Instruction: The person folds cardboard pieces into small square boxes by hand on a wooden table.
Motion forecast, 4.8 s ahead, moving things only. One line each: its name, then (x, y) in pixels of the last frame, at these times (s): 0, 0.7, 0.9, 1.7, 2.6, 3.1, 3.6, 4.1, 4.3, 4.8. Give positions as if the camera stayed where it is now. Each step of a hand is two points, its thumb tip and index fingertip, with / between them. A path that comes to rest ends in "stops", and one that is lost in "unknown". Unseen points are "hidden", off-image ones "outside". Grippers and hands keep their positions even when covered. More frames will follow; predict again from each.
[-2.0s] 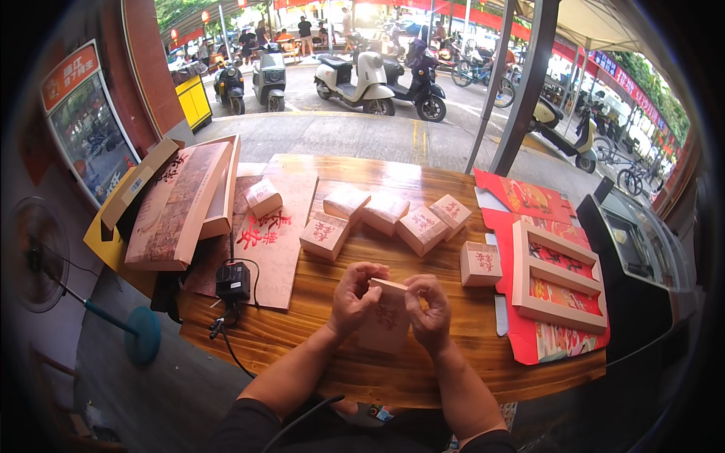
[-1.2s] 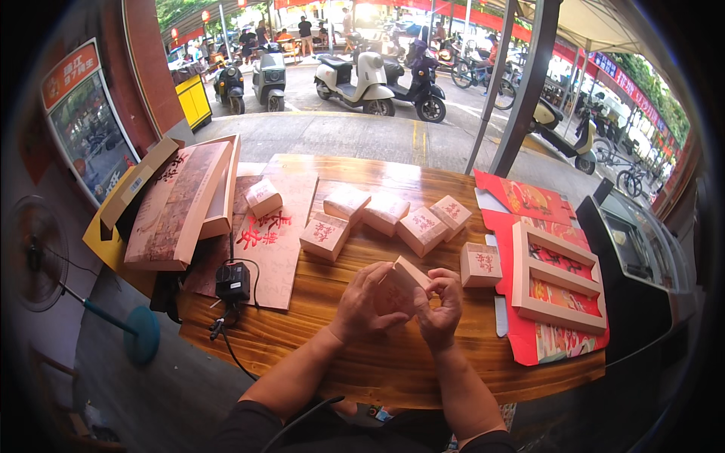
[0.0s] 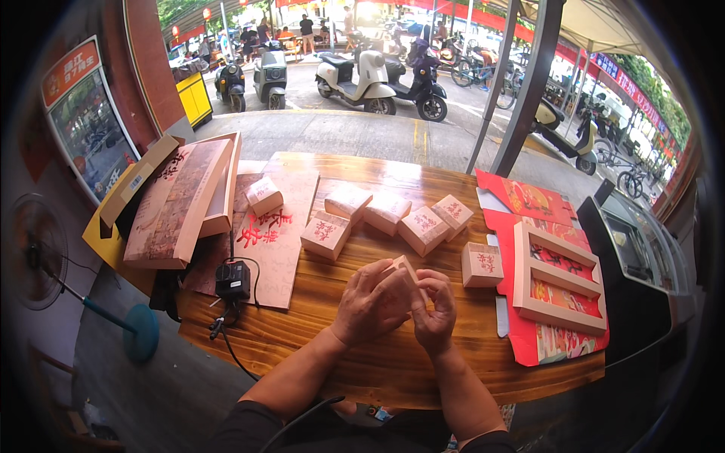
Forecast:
small tan cardboard box with red characters: (399, 288) (396, 287) (394, 286) (393, 286) (409, 303) (416, 302) (402, 275) (401, 280) (397, 286) (398, 290)
left hand: (407, 311)/(404, 270) (407, 309)/(399, 268) (403, 306)/(396, 265) (405, 308)/(389, 266) (382, 288)/(390, 265) (399, 313)/(403, 278) (389, 294)/(386, 272) (384, 284)/(388, 266) (379, 274)/(388, 266) (381, 279)/(384, 266)
right hand: (414, 292)/(418, 286) (410, 295)/(416, 284) (404, 299)/(411, 283) (405, 297)/(403, 282) (439, 277)/(426, 270) (437, 273)/(417, 271) (430, 279)/(422, 259) (418, 281)/(420, 263) (416, 284)/(415, 266) (425, 280)/(415, 268)

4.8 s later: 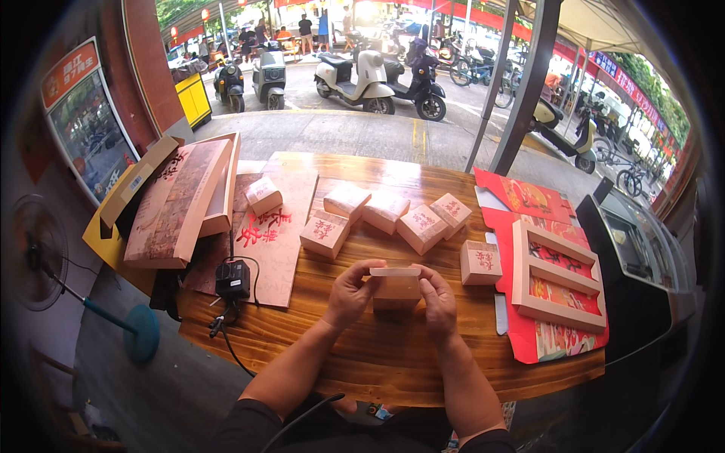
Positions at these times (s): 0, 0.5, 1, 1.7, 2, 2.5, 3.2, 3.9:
left hand: (380, 276)/(383, 263) (383, 297)/(393, 280) (386, 293)/(391, 275) (386, 292)/(391, 269) (386, 291)/(390, 269) (385, 290)/(390, 277) stops
right hand: (424, 278)/(413, 266) (416, 283)/(415, 277) (412, 293)/(413, 276) (407, 293)/(412, 278) stops

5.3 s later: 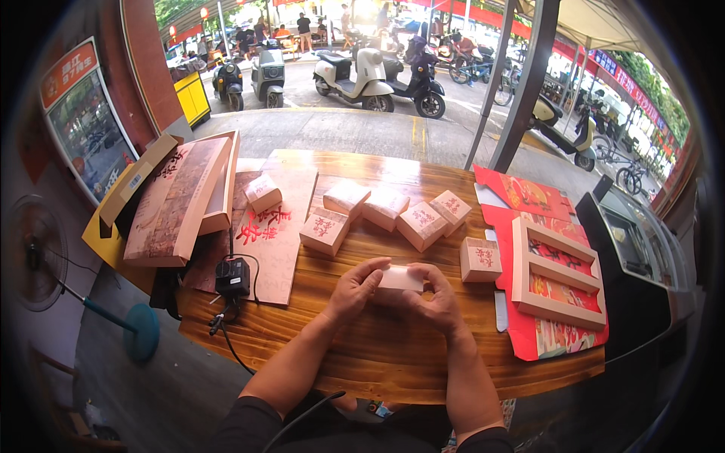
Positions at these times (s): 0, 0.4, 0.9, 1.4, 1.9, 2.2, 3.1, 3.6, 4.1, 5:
small tan cardboard box with red characters: (399, 284) (412, 273) (402, 295) (401, 286) (410, 281) (403, 276) (396, 274) (392, 273) (395, 270) (386, 260)
left hand: (379, 273)/(388, 264) (391, 301)/(385, 253) (396, 309)/(391, 261) (398, 298)/(391, 260) (397, 298)/(394, 263) (393, 288)/(389, 258) (388, 286)/(376, 255) (364, 271)/(373, 250) (363, 266)/(377, 251) (380, 275)/(375, 251)
right hand: (406, 290)/(411, 272) (439, 265)/(427, 265) (424, 271)/(405, 287) (414, 284)/(418, 270) (442, 266)/(436, 260) (438, 268)/(435, 255) (416, 283)/(417, 258) (418, 285)/(416, 260) (429, 277)/(425, 258) (406, 285)/(409, 259)

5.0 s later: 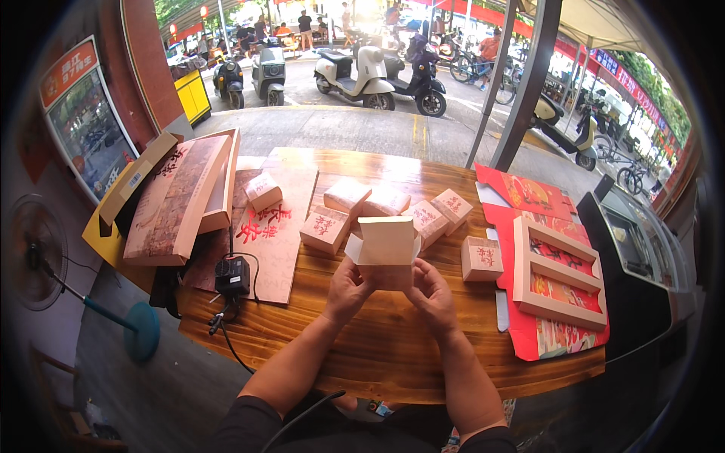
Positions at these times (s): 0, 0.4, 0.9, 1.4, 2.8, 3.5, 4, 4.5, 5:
small tan cardboard box with red characters: (386, 259) (393, 254) (390, 252) (391, 255) (389, 253) (380, 253) (391, 258) (392, 259) (398, 269)
left hand: (380, 274)/(375, 250) (388, 280)/(382, 249) (392, 285)/(390, 258) (396, 291)/(393, 260) (390, 285)/(388, 257) (374, 274)/(368, 243) (389, 283)/(385, 261) (391, 284)/(381, 263) (380, 270)/(384, 273)
right hand: (406, 285)/(410, 257) (413, 280)/(417, 254) (406, 284)/(413, 258) (404, 287)/(413, 259) (401, 286)/(413, 278) (409, 281)/(403, 272) (430, 270)/(425, 257) (427, 272)/(417, 263) (423, 276)/(418, 261)

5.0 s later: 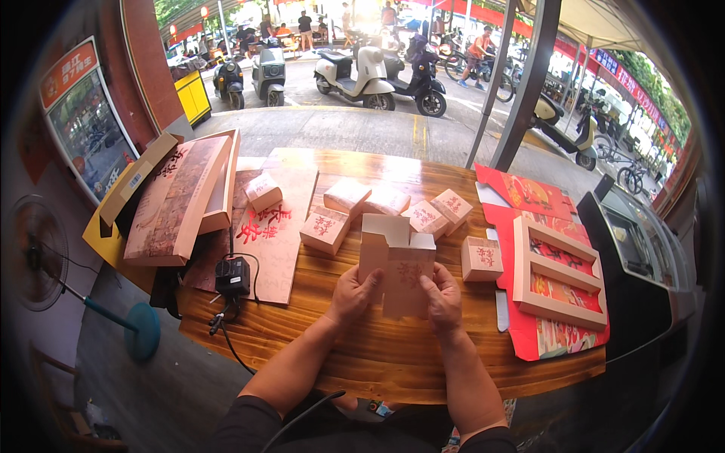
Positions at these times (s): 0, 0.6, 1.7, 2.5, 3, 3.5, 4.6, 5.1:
small tan cardboard box with red characters: (398, 270) (391, 276) (394, 290) (391, 303) (389, 304) (385, 303) (391, 309) (393, 312)
left hand: (379, 270)/(384, 273) (384, 274)/(362, 240) (379, 273)/(381, 264) (381, 273)/(380, 257) (384, 277)/(385, 257) (379, 273)/(384, 259) (379, 275)/(385, 269) (381, 276)/(388, 274)
right hand: (422, 276)/(417, 261) (405, 285)/(407, 264) (415, 282)/(412, 263) (412, 280)/(413, 273) (413, 282)/(414, 279) (410, 283)/(411, 280) stops

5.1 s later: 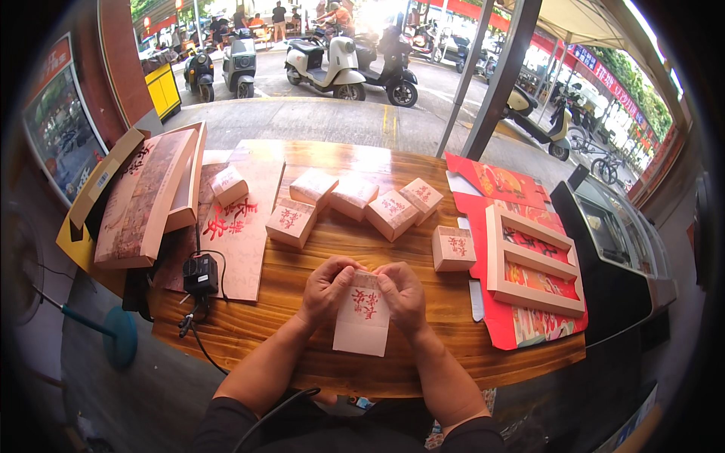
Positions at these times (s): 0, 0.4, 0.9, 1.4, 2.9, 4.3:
small tan cardboard box with red characters: (364, 306) (366, 306) (382, 297) (364, 256) (358, 288) (358, 293)
left hand: (350, 269)/(357, 267) (348, 269)/(358, 268) (369, 302)/(374, 261) (357, 278)/(353, 246) (347, 263)/(354, 259) (346, 264)/(353, 259)
right hand: (380, 276)/(379, 276) (382, 273)/(381, 276) (397, 262)/(387, 270) (383, 276)/(398, 240) (381, 278)/(382, 264) (373, 286)/(379, 277)

